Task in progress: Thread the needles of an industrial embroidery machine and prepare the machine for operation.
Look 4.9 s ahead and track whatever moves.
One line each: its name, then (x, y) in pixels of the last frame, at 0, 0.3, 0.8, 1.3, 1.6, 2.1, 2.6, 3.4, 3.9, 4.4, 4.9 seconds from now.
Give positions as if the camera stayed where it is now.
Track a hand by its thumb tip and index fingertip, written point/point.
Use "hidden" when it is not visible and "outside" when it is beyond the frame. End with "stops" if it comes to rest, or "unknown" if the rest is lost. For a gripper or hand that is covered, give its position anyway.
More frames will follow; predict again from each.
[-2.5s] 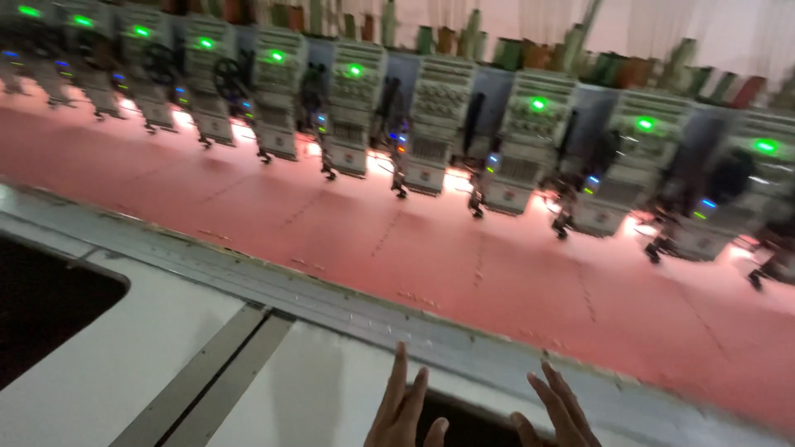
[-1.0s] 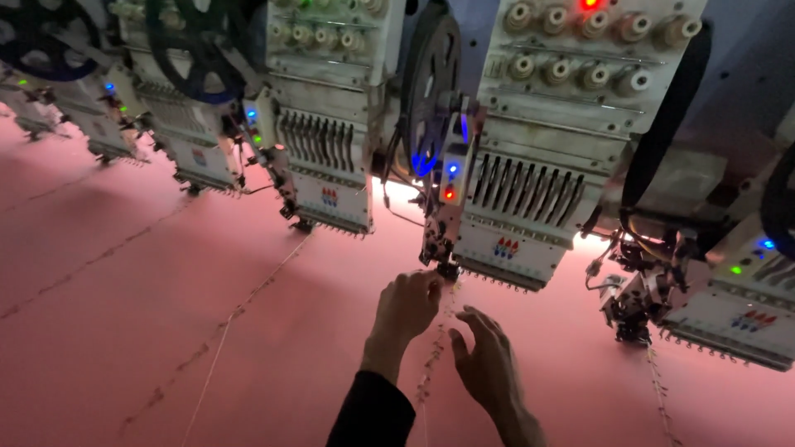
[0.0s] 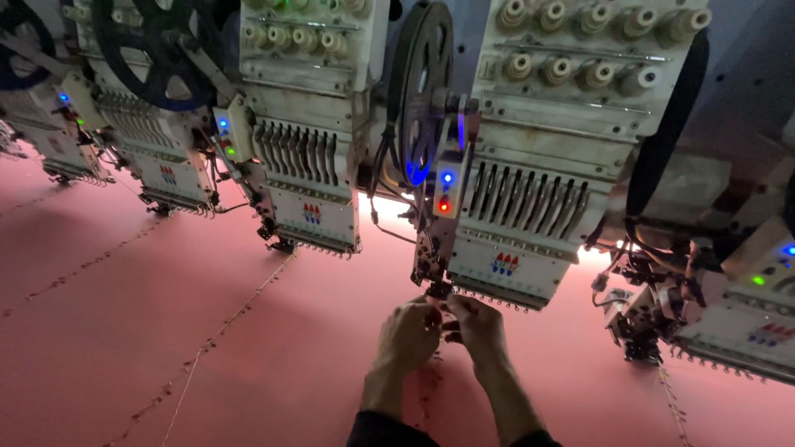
thin white embroidery thread: (442, 307) (442, 308) (424, 296) (444, 305) (443, 307) (428, 318) (428, 310) (429, 310) (432, 312) (432, 309) (446, 300)
left hand: (434, 322)/(439, 325) (437, 299)/(440, 305) (399, 280)/(416, 296) (444, 316)/(446, 315) (443, 303)/(437, 315) (421, 311)/(424, 325) (423, 309)/(425, 300) (425, 309)/(426, 303) (430, 312)/(430, 312) (428, 306)/(430, 305) (439, 290)/(443, 288)
right hand: (452, 298)/(443, 303) (453, 319)/(441, 317) (447, 306)/(439, 297) (449, 302)/(447, 297) (445, 335)/(433, 336) (432, 323)/(427, 317) (434, 316)/(433, 310) (436, 316)/(433, 309) (437, 315)/(434, 309) (435, 313)/(435, 310) (455, 303)/(456, 304)

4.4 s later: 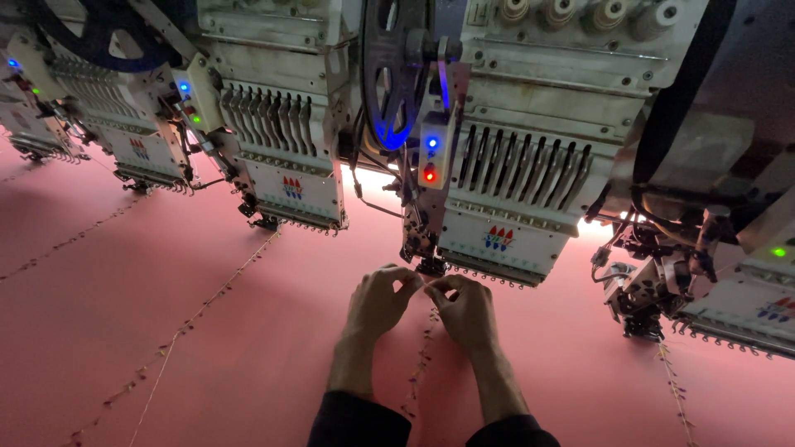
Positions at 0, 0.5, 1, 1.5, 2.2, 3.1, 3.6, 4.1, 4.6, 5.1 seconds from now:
thin white embroidery thread: (424, 286) (439, 276) (445, 273) stops
left hand: (420, 283)/(422, 281) (431, 266)/(436, 264) (441, 273)/(443, 265) (439, 272)/(442, 264) (440, 274)/(444, 265) (444, 273)/(445, 263) (444, 273)/(445, 263) (441, 272)/(443, 262) (441, 273)/(444, 265) (441, 273)/(447, 267)
right hand: (427, 290)/(427, 287) (448, 279)/(449, 280) stops

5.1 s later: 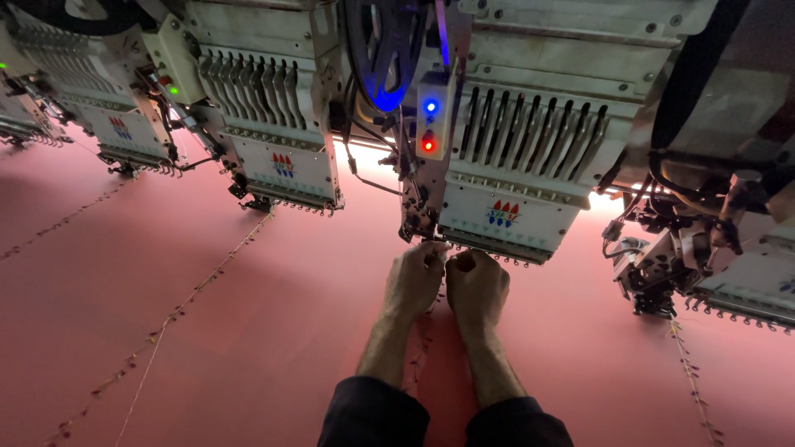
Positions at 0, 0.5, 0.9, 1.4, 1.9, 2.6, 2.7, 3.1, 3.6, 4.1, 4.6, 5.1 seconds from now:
left hand: (441, 254)/(447, 248) (442, 253)/(448, 248) (443, 254)/(446, 246) (448, 245)/(446, 240) (434, 249)/(436, 250) (430, 266)/(435, 263) (432, 268)/(440, 263) (434, 270)/(438, 269) (432, 270)/(437, 271) (431, 267)/(436, 267) stops
right hand: (453, 262)/(452, 263) (453, 260)/(453, 260) (452, 259)/(452, 258) (450, 260)/(454, 250) (447, 262)/(452, 251) (453, 261)/(451, 251) (451, 265)/(447, 256) (440, 265)/(432, 253) (456, 261)/(439, 261) (447, 262)/(450, 247) stops

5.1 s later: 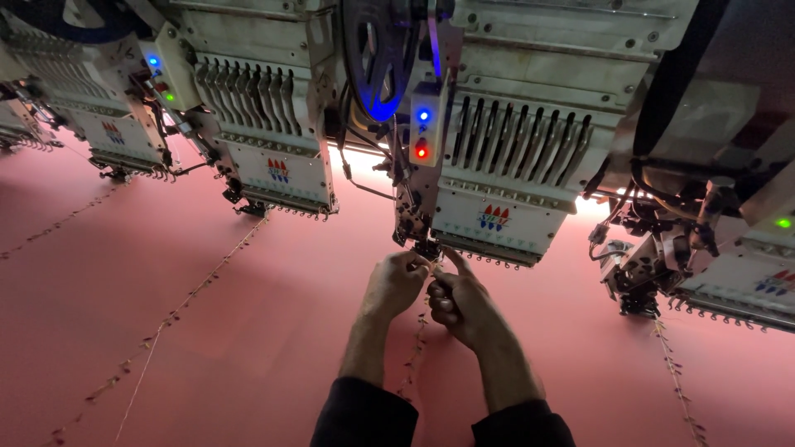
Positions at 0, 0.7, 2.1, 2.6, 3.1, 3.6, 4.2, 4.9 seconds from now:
thin white embroidery thread: (434, 266) (441, 263) (442, 271) (397, 292) (400, 293) hidden hidden hidden
left hand: (424, 270)/(431, 266) (445, 250)/(451, 249) (427, 280)/(440, 276) (401, 258)/(409, 261) (387, 269)/(393, 264) (376, 295)/(372, 279) (259, 388)/(252, 336) unknown
right hand: (440, 272)/(448, 251) (449, 267)/(442, 267) (446, 250)/(436, 243) (403, 286)/(397, 291) (426, 251)/(422, 275) (371, 345)/(368, 298) (293, 403)/(326, 341) unknown

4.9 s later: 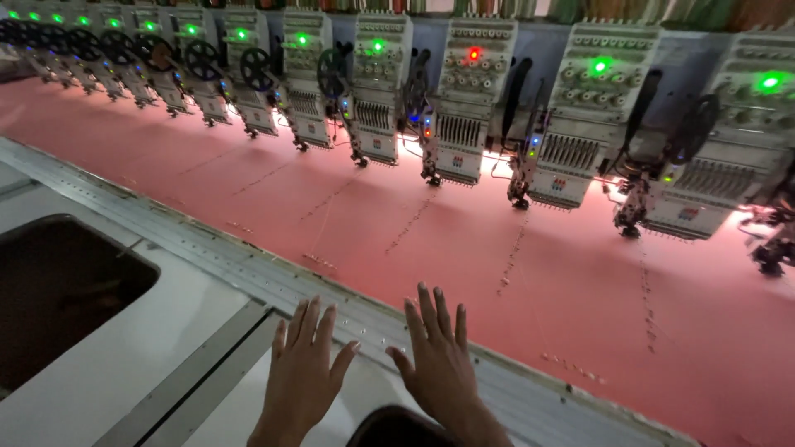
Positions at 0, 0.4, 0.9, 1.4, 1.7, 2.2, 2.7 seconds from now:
left hand: (355, 344)/(333, 305) outside outside unknown
right hand: (388, 347)/(406, 301) outside outside unknown

